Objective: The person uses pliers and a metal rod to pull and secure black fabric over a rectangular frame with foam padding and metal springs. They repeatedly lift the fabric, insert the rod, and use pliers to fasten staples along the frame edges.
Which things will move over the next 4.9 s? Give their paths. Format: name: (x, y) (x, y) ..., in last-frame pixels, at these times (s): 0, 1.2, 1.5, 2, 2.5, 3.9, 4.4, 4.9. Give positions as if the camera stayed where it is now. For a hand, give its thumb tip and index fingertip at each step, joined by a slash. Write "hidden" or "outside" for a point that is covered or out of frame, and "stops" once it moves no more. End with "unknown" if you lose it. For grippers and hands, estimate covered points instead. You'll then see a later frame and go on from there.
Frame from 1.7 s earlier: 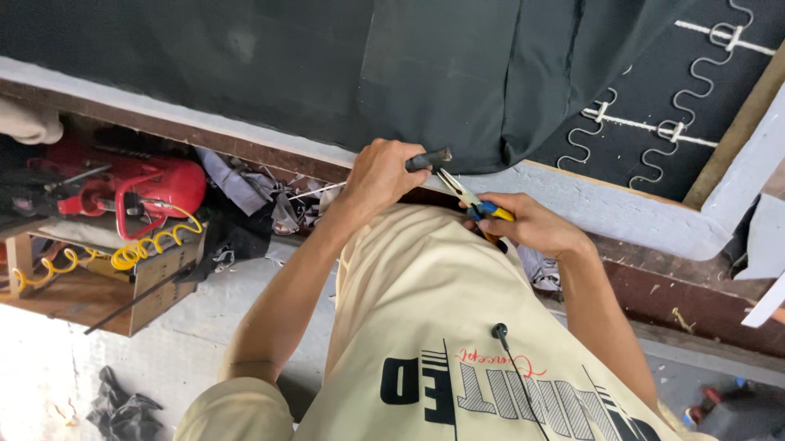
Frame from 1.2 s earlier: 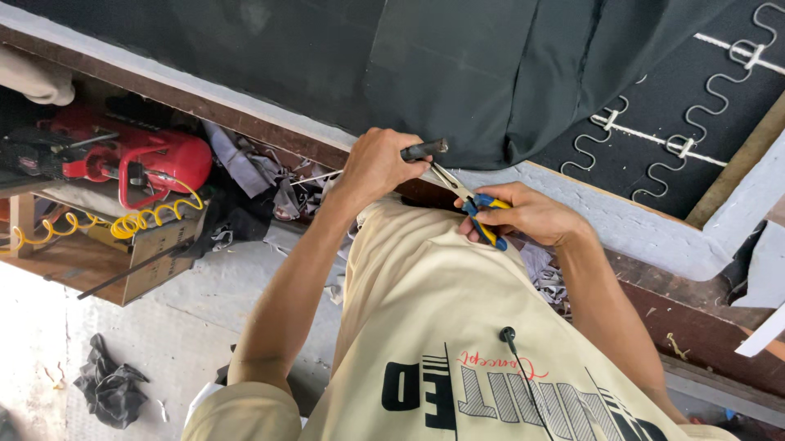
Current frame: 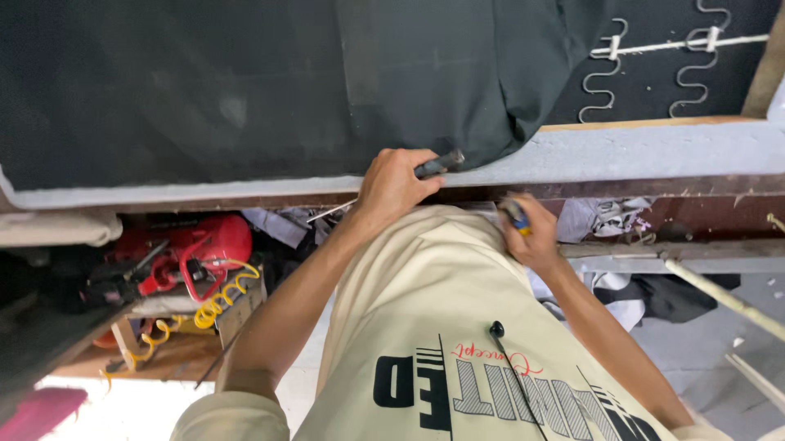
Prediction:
blue and yellow needle-nose pliers: (514, 213) (507, 143) (517, 151) (599, 236) (473, 194) (468, 199) (476, 201) (507, 223)
metal rod with dark handle: (412, 175) (418, 182) (337, 227) (366, 186) (390, 161) (431, 150) (430, 157) (446, 164)
black fabric sheet: (307, 80) (298, 81) (297, 83) (304, 50) stops
left hand: (441, 180)/(440, 167) (442, 188)/(439, 179) (366, 232)/(359, 229) (395, 178)/(387, 166) (411, 166)/(416, 153) (446, 160)/(445, 144) (450, 165)/(452, 150) (454, 174)/(454, 153)
right hand: (506, 215)/(506, 207) (470, 172)/(485, 155) (490, 180)/(499, 166) (581, 257)/(579, 231) (475, 213)/(469, 199) (454, 204)/(458, 202) (468, 218)/(465, 224) (505, 246)/(503, 230)

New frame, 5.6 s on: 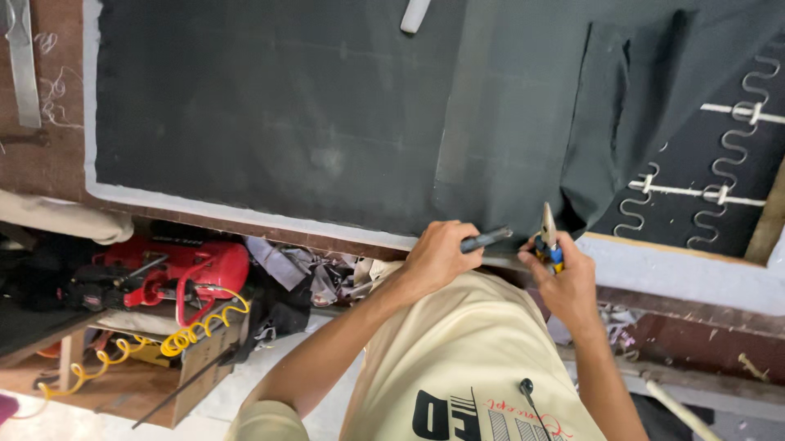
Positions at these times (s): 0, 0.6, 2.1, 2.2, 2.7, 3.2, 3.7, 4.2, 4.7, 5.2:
blue and yellow needle-nose pliers: (548, 241) (527, 222) (551, 241) (567, 230) (547, 189) (554, 185) (515, 243) (520, 250) (543, 248) (527, 261)
metal rod with dark handle: (462, 246) (343, 305) (408, 238) (408, 237) (398, 235) (404, 238) (404, 230) (405, 245) (408, 243) (404, 249)
black fabric sheet: (399, 104) (380, 117) (391, 139) (390, 140) (396, 136) (398, 133) (393, 141) (386, 144) stops
left hand: (479, 251)/(477, 243) (359, 295)/(361, 286) (427, 240)/(425, 230) (425, 236)/(424, 224) (417, 227)/(410, 217) (417, 235)/(418, 223) (419, 225)/(416, 215) (422, 235)/(418, 220) (425, 241)/(421, 226) (426, 244)/(423, 232)
right hand: (522, 254)/(533, 245) (515, 244)/(521, 228) (534, 253)/(541, 239) (536, 241)/(548, 231) (522, 194)/(536, 185) (526, 200)/(538, 189) (522, 254)/(521, 232) (531, 264)/(528, 241) (539, 250)/(541, 234) (540, 265)/(533, 246)

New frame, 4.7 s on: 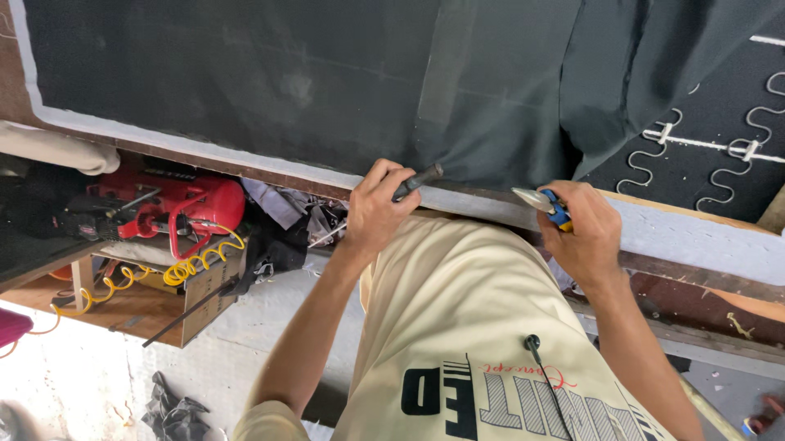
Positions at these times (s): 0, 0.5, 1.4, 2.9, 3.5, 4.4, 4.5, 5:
blue and yellow needle-nose pliers: (546, 205) (526, 219) (522, 216) (630, 182) (607, 169) (558, 194) (601, 209) (743, 318)
metal rod with dark handle: (396, 192) (391, 199) (301, 260) (461, 98) (471, 107) (490, 168) stops
black fabric sheet: (374, 74) (376, 75) (372, 82) (384, 59) stops
left hand: (415, 191)/(412, 174) (416, 194)/(413, 180) (324, 257)/(321, 248) (499, 102)/(469, 130) (507, 114)/(479, 136) (521, 183)/(521, 175) (523, 184)/(509, 178) (518, 187)/(508, 186)
right hand: (541, 207)/(546, 189) (538, 223)/(534, 202) (542, 229)/(532, 201) (583, 210)/(619, 157) (559, 202)/(594, 145) (576, 235)/(580, 163) (577, 228)/(573, 160) (619, 279)/(647, 218)

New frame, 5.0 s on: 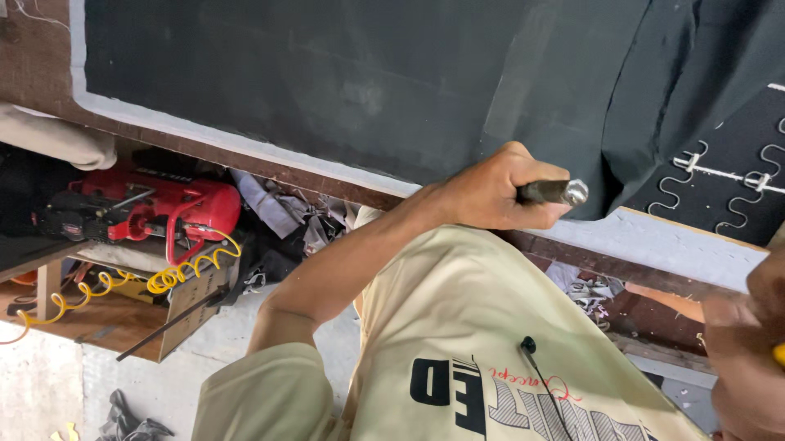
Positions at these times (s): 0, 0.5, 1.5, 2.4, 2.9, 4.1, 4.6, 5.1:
blue and yellow needle-nose pliers: (778, 354) (607, 283) (747, 249) (606, 183) (581, 186) hidden (607, 134) (517, 201)
metal rod with dark handle: (534, 192) (530, 215) (527, 150) (525, 61) (452, 52) (475, 125) (433, 50) (439, 69)
left hand: (558, 212)/(547, 210) (548, 238)/(542, 230) (549, 172)/(532, 175) (558, 49)/(538, 49) (485, 34)/(482, 57) (504, 134)/(486, 127) (460, 15)/(439, 38) (486, 5)/(467, 14)
right hand: (651, 308)/(685, 252) (598, 283)/(611, 216) (645, 268)/(672, 209) (577, 231)/(602, 159) (557, 231)/(576, 166) (564, 185)/(541, 109) (582, 188)/(623, 99) (515, 226)/(510, 187)

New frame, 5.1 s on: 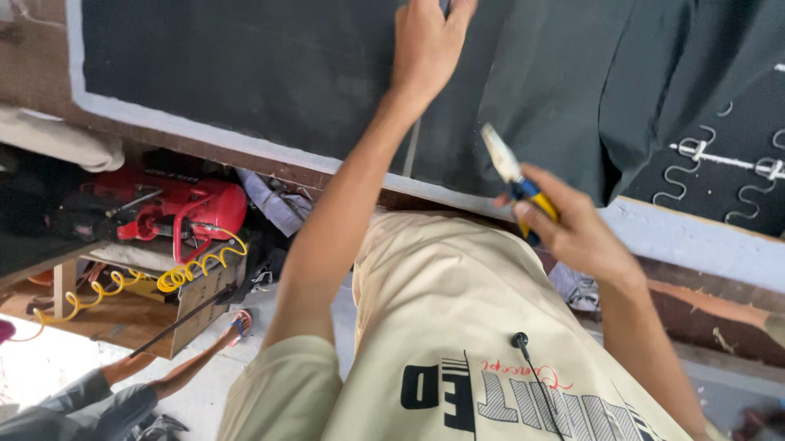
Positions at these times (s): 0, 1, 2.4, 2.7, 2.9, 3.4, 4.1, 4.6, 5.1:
blue and yellow needle-nose pliers: (518, 184) (508, 237) (525, 248) (530, 252) (518, 244) (504, 251) (514, 253) (507, 249) (488, 251)
metal rod with dark handle: (432, 55) (506, 162) (577, 178) (581, 178) (582, 178) (571, 179) (543, 173) (520, 183) (497, 198)
black fabric sheet: (374, 67) (374, 67) (531, 52) (545, 50) (531, 52) (512, 52) (583, 26) stops
left hand: outside (502, 189)/(499, 163) (571, 209)/(573, 188) (572, 215)/(576, 186) (572, 212)/(576, 183) (555, 209)/(566, 186) (545, 181)/(548, 171) (524, 190)/(524, 180) (502, 217)/(502, 205)
right hand: (517, 210)/(511, 170) (504, 263)/(509, 238) (524, 278)/(539, 240) (525, 273)/(542, 238) (514, 270)/(530, 235) (506, 260)/(487, 241) (503, 266)/(517, 238) (495, 261)/(510, 239) (476, 261)/(482, 244)

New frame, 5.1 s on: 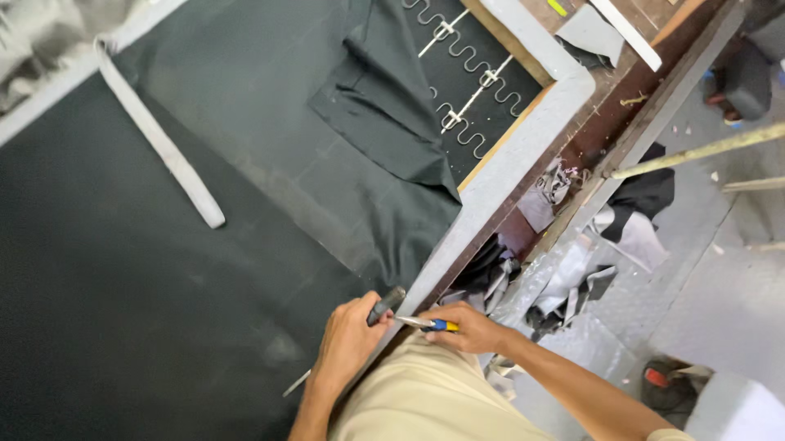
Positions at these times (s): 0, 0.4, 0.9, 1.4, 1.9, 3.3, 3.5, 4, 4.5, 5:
blue and yellow needle-nose pliers: (427, 323) (438, 321) (422, 321) (452, 294) (437, 291) (437, 289) (441, 290) (428, 305) (422, 298) (409, 241)
metal rod with dark handle: (373, 316) (360, 314) (543, 315) (370, 279) (372, 285) (376, 282) (376, 286) (366, 308) (327, 376) outside
left hand: (390, 319)/(380, 314) (382, 308)/(368, 304) (571, 327)/(573, 301) (392, 281)/(377, 275) (393, 292)/(371, 278) (398, 293)/(377, 284) (399, 299)/(377, 284) (398, 314)/(387, 312) unknown
right hand: (429, 340)/(419, 324) (444, 335)/(426, 323) (442, 350)/(427, 332) (460, 310)/(439, 290) (445, 306)/(431, 290) (438, 302)/(429, 288) (443, 308)/(429, 295) (435, 324)/(423, 317) (432, 320)/(415, 305) (412, 260)/(399, 246)

